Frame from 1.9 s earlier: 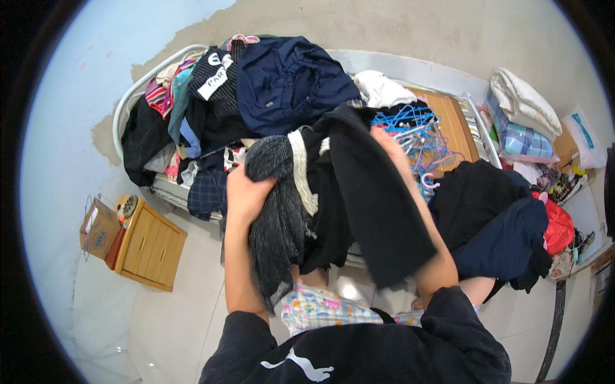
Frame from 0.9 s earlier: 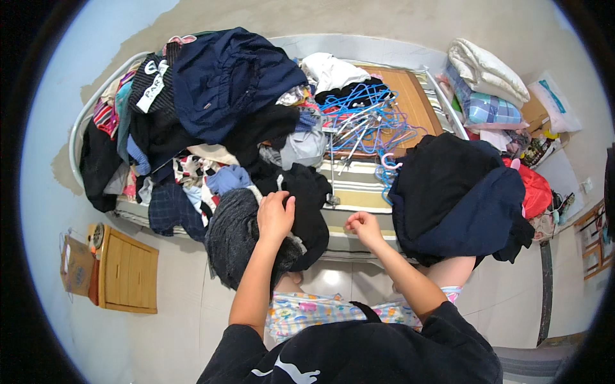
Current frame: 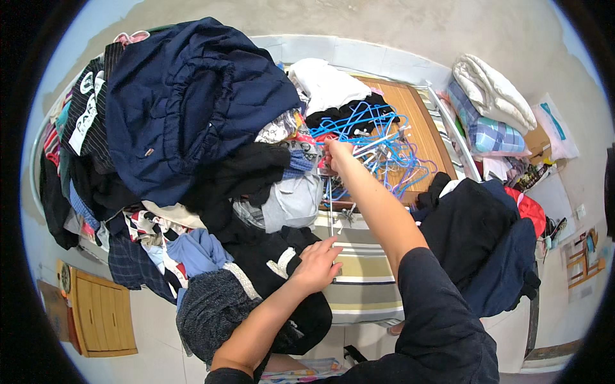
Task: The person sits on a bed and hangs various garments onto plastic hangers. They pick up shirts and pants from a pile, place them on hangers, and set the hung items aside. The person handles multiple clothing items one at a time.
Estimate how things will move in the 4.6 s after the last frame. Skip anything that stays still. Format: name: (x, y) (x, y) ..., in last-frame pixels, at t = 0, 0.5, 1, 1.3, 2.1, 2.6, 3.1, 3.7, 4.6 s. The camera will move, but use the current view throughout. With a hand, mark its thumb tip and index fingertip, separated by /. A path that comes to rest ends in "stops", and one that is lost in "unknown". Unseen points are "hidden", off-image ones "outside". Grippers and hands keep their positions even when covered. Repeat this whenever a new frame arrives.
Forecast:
black dress with white trim and grey skirt: (252, 293) (252, 293) (252, 302) (254, 298) (251, 296) (251, 289) (259, 304) (252, 303) (273, 331)
blue plastic hanger: (356, 123) (392, 101) (404, 262) (397, 290) (421, 311) (412, 324) (430, 343) (422, 327) (386, 329)
left hand: (338, 265)/(340, 249) (338, 263)/(340, 247) (318, 247)/(319, 238) (266, 250)/(251, 235) (314, 254)/(307, 233) (303, 261)/(296, 263) (308, 261)/(302, 263) (285, 270)/(280, 268) (355, 306)/(354, 303)
right hand: (326, 137)/(327, 142) (402, 150)/(402, 145) (434, 335)/(433, 322) (437, 349)/(431, 337) (453, 364)/(448, 353) (443, 373)/(438, 363) (474, 375)/(465, 366) outside/(450, 375) (410, 375)/(405, 366)

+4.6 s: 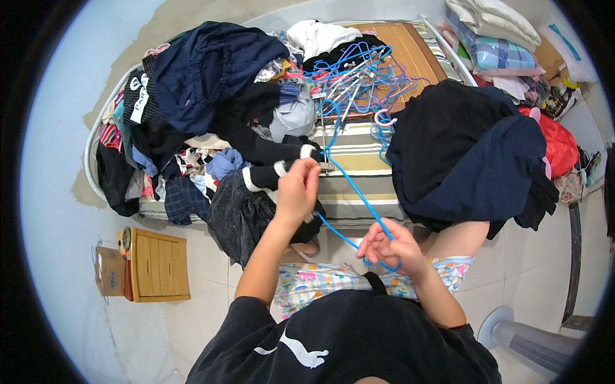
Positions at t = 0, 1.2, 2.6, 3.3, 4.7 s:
black dress with white trim and grey skirt: (261, 197) (266, 226) (362, 254) (391, 227) (478, 109)
blue plastic hanger: (341, 187) (342, 208) (416, 173) (388, 181) (477, 25)
left hand: (317, 170)/(315, 167) (317, 155)/(298, 164) (418, 181)/(391, 177) (307, 211)/(300, 211) (418, 157)/(431, 132)
right hand: (380, 253)/(370, 238) (341, 214)/(314, 219) (397, 229)/(413, 231) (458, 181)/(463, 178) (403, 184)/(435, 161)

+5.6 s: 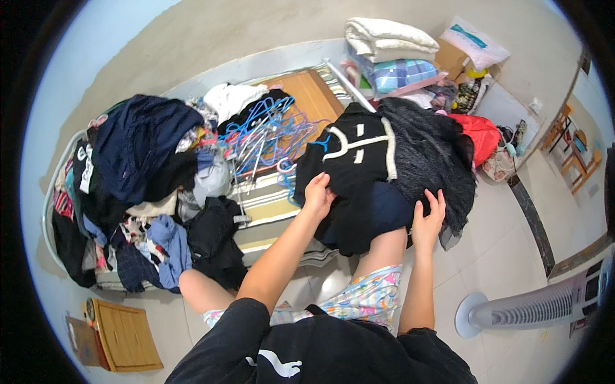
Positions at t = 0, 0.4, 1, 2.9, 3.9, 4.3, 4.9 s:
black dress with white trim and grey skirt: (389, 158) (382, 147) stops
blue plastic hanger: (261, 115) (261, 115) (261, 115) (265, 118) (260, 124) (274, 139) (290, 123)
light blue shirt: (171, 246) (171, 246) (167, 243) (185, 240) stops
left hand: (325, 173)/(330, 171) (265, 224)/(258, 212) (190, 247)/(177, 237) (240, 210)/(237, 210) stops
right hand: (419, 203)/(427, 192) (342, 234)/(340, 228) (262, 246)/(257, 236) (247, 129)/(250, 130) (249, 127)/(249, 125) (266, 161)/(267, 159) (258, 152)/(255, 150)

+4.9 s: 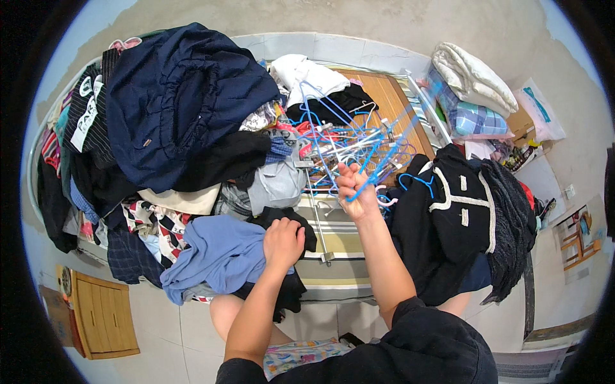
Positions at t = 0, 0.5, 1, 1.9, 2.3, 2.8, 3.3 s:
blue plastic hanger: (389, 142) (403, 145) (430, 155) (329, 225) (335, 259) (381, 300) (402, 327)
left hand: (302, 230)/(298, 229) (303, 230)/(299, 228) (303, 229)/(299, 228) (302, 229)/(298, 227) (301, 229)/(297, 227) (225, 258)/(215, 251) (198, 249)/(189, 239)
right hand: (353, 169)/(352, 166) (361, 201)/(367, 194) (401, 177)/(397, 162) (345, 251)/(348, 234) (365, 292)/(359, 269) (376, 315)/(376, 287) (382, 329)/(376, 303)

